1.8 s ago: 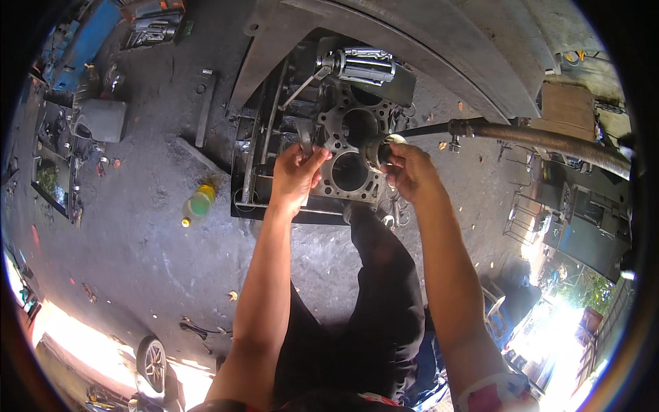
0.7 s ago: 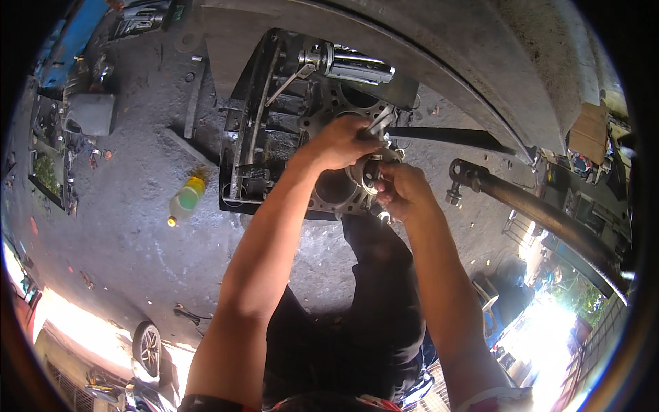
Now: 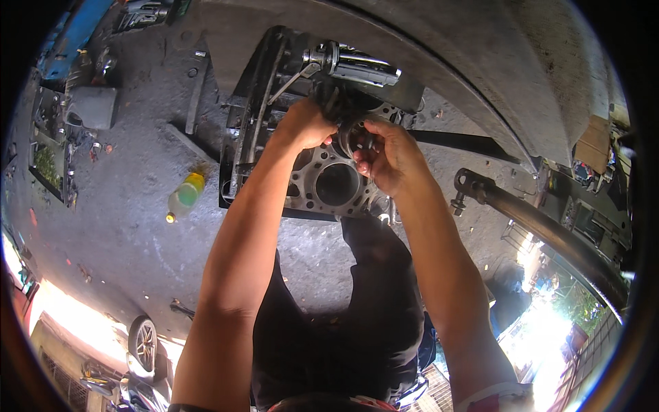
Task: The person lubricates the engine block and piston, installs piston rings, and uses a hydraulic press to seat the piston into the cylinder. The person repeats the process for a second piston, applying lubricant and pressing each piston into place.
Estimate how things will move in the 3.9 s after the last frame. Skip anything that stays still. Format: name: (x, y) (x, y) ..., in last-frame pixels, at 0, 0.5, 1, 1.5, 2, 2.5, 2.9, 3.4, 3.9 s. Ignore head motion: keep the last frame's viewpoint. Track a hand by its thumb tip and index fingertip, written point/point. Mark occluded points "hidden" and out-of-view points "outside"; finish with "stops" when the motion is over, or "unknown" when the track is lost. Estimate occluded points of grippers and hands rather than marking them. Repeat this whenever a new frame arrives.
silver metal piston: (354, 138) (350, 137) (353, 129) (356, 124) (349, 139) (378, 154) (358, 143) (353, 139) (349, 139)
metal feeler gauge: (332, 103) (330, 102) (329, 101) (328, 100) (299, 122) (322, 115) (331, 111) stops
left hand: (330, 129)/(325, 135) (327, 130)/(323, 131) (328, 127)/(324, 132) (329, 126)/(324, 130) (305, 123)/(302, 134) (330, 130)/(322, 129) (328, 130)/(320, 131) stops
right hand: (368, 121)/(363, 125) (359, 123)/(353, 126) (345, 125)/(339, 129) (342, 124)/(334, 129) (356, 120)/(357, 125) (399, 137)/(389, 140) (372, 125)/(366, 131) (366, 120)/(360, 124) (353, 120)/(350, 125)

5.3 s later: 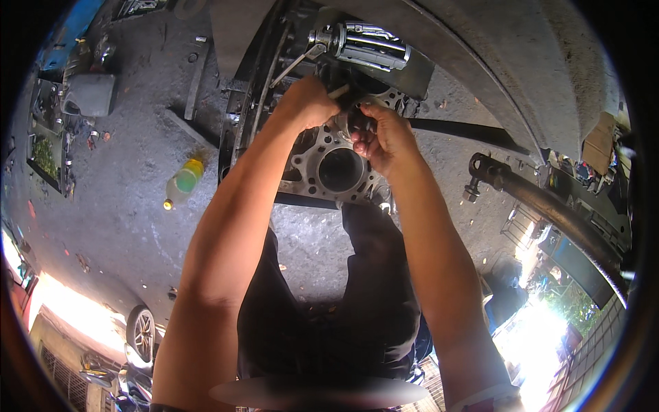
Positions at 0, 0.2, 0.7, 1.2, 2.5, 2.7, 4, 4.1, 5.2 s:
right hand: (363, 105)/(357, 107) (361, 109)/(355, 111) (353, 108)/(350, 115) (351, 110)/(347, 113) (374, 109)/(366, 111) (369, 107)/(363, 111) (356, 116)/(350, 118) (355, 115)/(350, 116) (341, 103)/(345, 115)

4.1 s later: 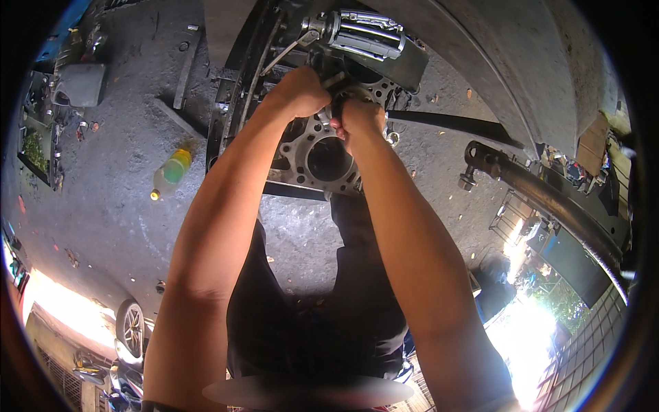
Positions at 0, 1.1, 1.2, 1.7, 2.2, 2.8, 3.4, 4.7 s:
silver metal piston: (351, 101) (340, 114) (339, 114) (341, 113) (343, 112) (343, 112) (350, 112) (382, 128)
metal feeler gauge: (333, 82) (330, 81) (331, 81) (333, 80) (335, 79) (334, 78) (291, 81) (322, 105)
left hand: (322, 99)/(311, 97) (325, 101)/(318, 100) (325, 100)/(318, 99) (331, 101)/(316, 98) (328, 100)/(321, 99) (333, 100)/(321, 101) (315, 99)/(312, 103) (327, 111)/(319, 113)
right hand: (346, 105)/(341, 105) (333, 92)/(336, 104) (333, 93)/(336, 103) (337, 92)/(341, 105) (338, 92)/(344, 104) (337, 88)/(345, 99) (368, 88)/(365, 102) (404, 105)/(397, 122)

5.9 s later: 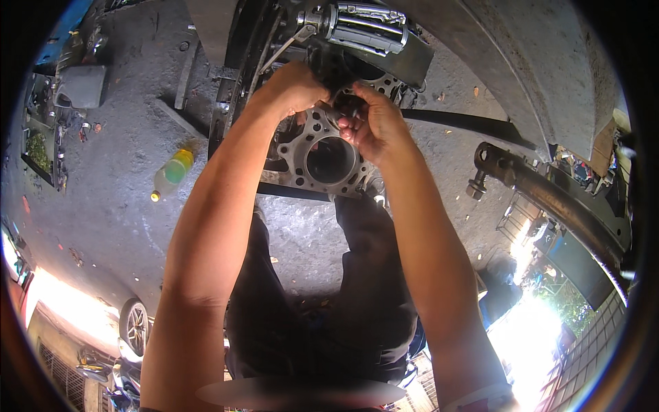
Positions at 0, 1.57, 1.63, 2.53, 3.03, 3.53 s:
silver metal piston: (348, 106) (344, 107) (342, 108) (450, 207) (394, 202) (369, 182)
metal feeler gauge: (325, 107) (290, 128) (277, 150) (238, 244) (322, 251) (329, 242)
left hand: (326, 98)/(319, 103) (307, 111)/(296, 120) (285, 130)/(278, 138) (236, 218)/(243, 219) (328, 234)/(326, 236) (335, 233)/(332, 235)
right hand: (356, 84)/(347, 90) (339, 89)/(339, 92) (345, 88)/(346, 93) (455, 228)/(445, 212) (396, 208)/(397, 203) (370, 178)/(371, 174)

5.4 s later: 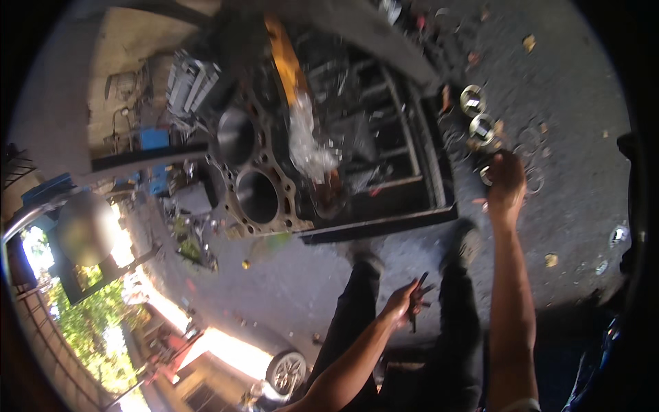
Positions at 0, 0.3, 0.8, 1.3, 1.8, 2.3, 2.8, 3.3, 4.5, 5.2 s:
metal feeler gauge: (417, 300) (411, 303) (378, 325) (331, 317) (300, 335) hidden hidden hidden hidden hidden
cylinder hone with rod handle: (191, 85) (191, 85) (191, 85) (191, 85) (191, 85) (191, 85) (191, 85) (207, 75) (213, 124) (216, 125)
left hand: (419, 277)/(421, 289) (417, 315)/(418, 298) (383, 321)/(391, 315) (279, 294)/(314, 223) (207, 329)/(201, 229) (227, 252)/(237, 219) (210, 111)/(215, 101) (206, 109)/(214, 100) (223, 152)/(206, 122) (227, 154)/(206, 122)

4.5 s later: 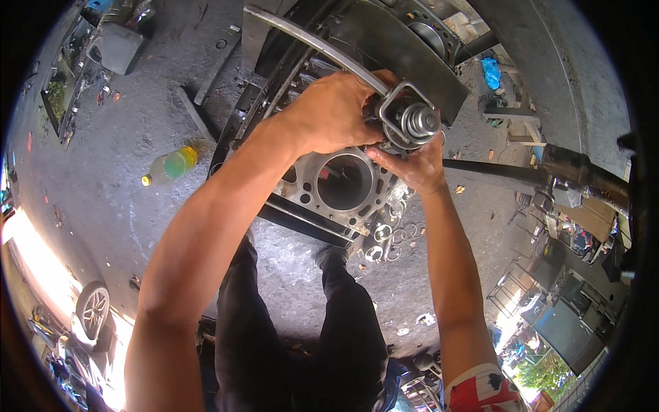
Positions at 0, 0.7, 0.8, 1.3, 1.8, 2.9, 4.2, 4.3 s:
steel coupling bolt with nut: (543, 198) (543, 198) (543, 198) (543, 198) (543, 198) (543, 198) (523, 196) (525, 200)
left hand: (378, 134)/(393, 97) (373, 136)/(391, 96) (375, 137)/(392, 96) (380, 141)/(397, 103) (379, 140)/(398, 98) (473, 187)/(469, 178) (464, 182)/(482, 154) (455, 180)/(481, 156)
right hand: (370, 157)/(403, 96) (367, 162)/(408, 98) (369, 163)/(408, 96) (364, 166)/(411, 97) (363, 165)/(404, 94) (385, 139)/(399, 103) (522, 195)/(514, 204) (529, 191)/(508, 204)

